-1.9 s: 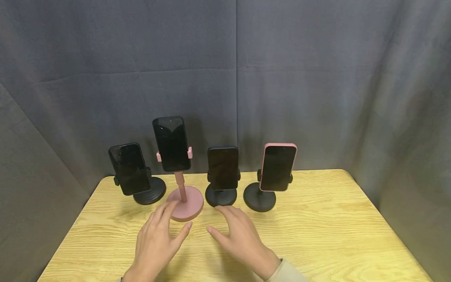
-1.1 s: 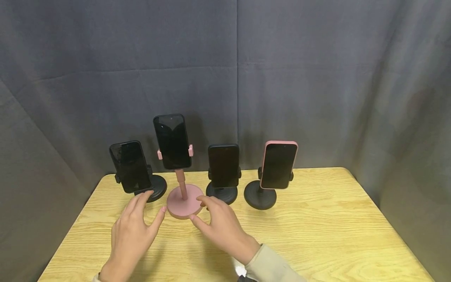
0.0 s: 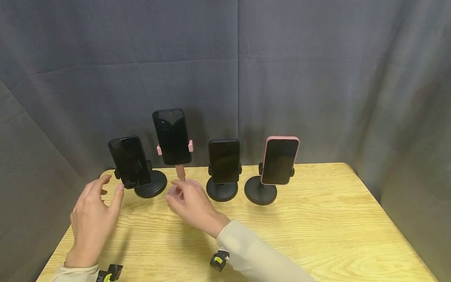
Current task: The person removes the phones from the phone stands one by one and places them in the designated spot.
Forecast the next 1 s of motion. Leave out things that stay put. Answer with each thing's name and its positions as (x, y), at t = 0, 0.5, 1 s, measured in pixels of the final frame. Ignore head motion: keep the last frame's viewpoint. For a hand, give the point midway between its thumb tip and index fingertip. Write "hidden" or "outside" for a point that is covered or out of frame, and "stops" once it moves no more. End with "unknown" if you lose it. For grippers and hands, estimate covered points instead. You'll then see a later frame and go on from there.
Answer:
right hand: (173, 186) (165, 181) (162, 172)

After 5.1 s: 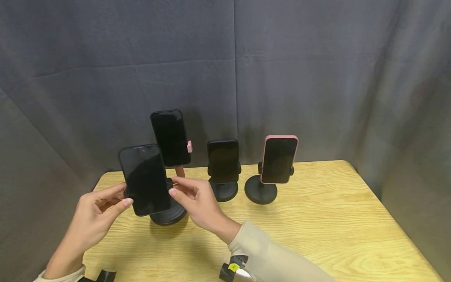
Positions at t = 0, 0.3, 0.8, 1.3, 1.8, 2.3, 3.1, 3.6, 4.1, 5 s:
black smartphone: (145, 180) (155, 182) (173, 185) (190, 189) (210, 195) (221, 194) (227, 196) (230, 202) stops
black phone stand with ridged round base: (166, 208) (175, 210) (190, 215) (204, 217) (219, 222) (226, 223) (229, 224) (230, 228) (230, 227) (229, 224)
left hand: (138, 190) (147, 190) (163, 194) (180, 196) (198, 200) (209, 199) (214, 201) stops
right hand: (175, 183) (184, 185) (201, 189) (216, 195) (233, 199) (242, 199) (246, 201) (248, 205) stops

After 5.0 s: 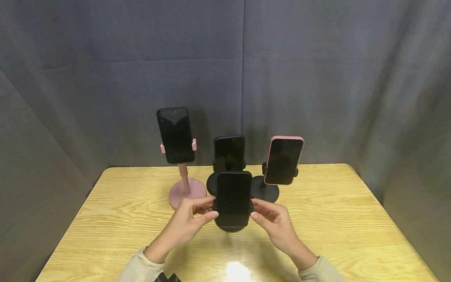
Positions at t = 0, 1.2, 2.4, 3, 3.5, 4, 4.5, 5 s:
right hand: (251, 204) (255, 191) (209, 181) (209, 179) (212, 179) (214, 180) stops

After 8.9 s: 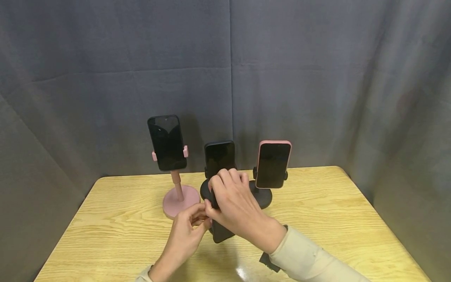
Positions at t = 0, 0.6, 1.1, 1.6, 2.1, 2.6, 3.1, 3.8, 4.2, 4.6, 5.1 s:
black smartphone: (225, 211) (226, 207) (227, 202) (229, 200) (244, 207) (259, 210) (272, 211) (286, 213) (292, 214) (297, 216) (302, 217)
black phone stand with ridged round base: hidden (221, 221) (223, 222) (223, 221) (223, 215) (226, 214) (227, 214) (227, 214) (227, 214) (225, 215) (215, 216)
left hand: (215, 210) (216, 210) (217, 210) (217, 210) (221, 205) (223, 204) (224, 205) (224, 207) (222, 208) (216, 209) (206, 210)
right hand: (213, 192) (213, 188) (214, 182) (214, 182) (226, 191) (242, 194) (253, 195) (268, 196) (274, 197) (278, 198) (282, 199)

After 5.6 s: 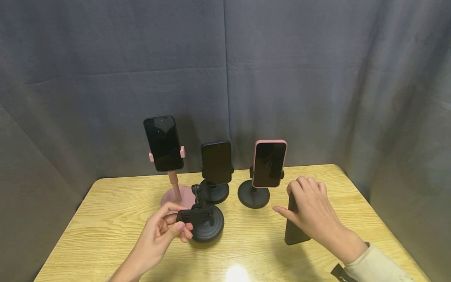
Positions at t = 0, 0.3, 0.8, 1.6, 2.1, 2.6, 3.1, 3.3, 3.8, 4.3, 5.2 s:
black smartphone: (300, 217) (303, 218) (309, 220) (313, 222) (315, 222) (317, 222) (319, 223) (320, 222) (324, 218) (332, 218) (335, 217)
black phone stand with ridged round base: (202, 217) (194, 218) (171, 220) (149, 213) (139, 208) (132, 201) (132, 196) (132, 194) (134, 189) stops
left hand: (190, 213) (179, 214) (157, 217) (133, 210) (124, 204) (117, 197) (118, 190) (119, 187) (117, 180) stops
right hand: (280, 198) (283, 200) (288, 201) (292, 202) (294, 203) (297, 203) (297, 203) (299, 203) (301, 199) (307, 200) (310, 199)

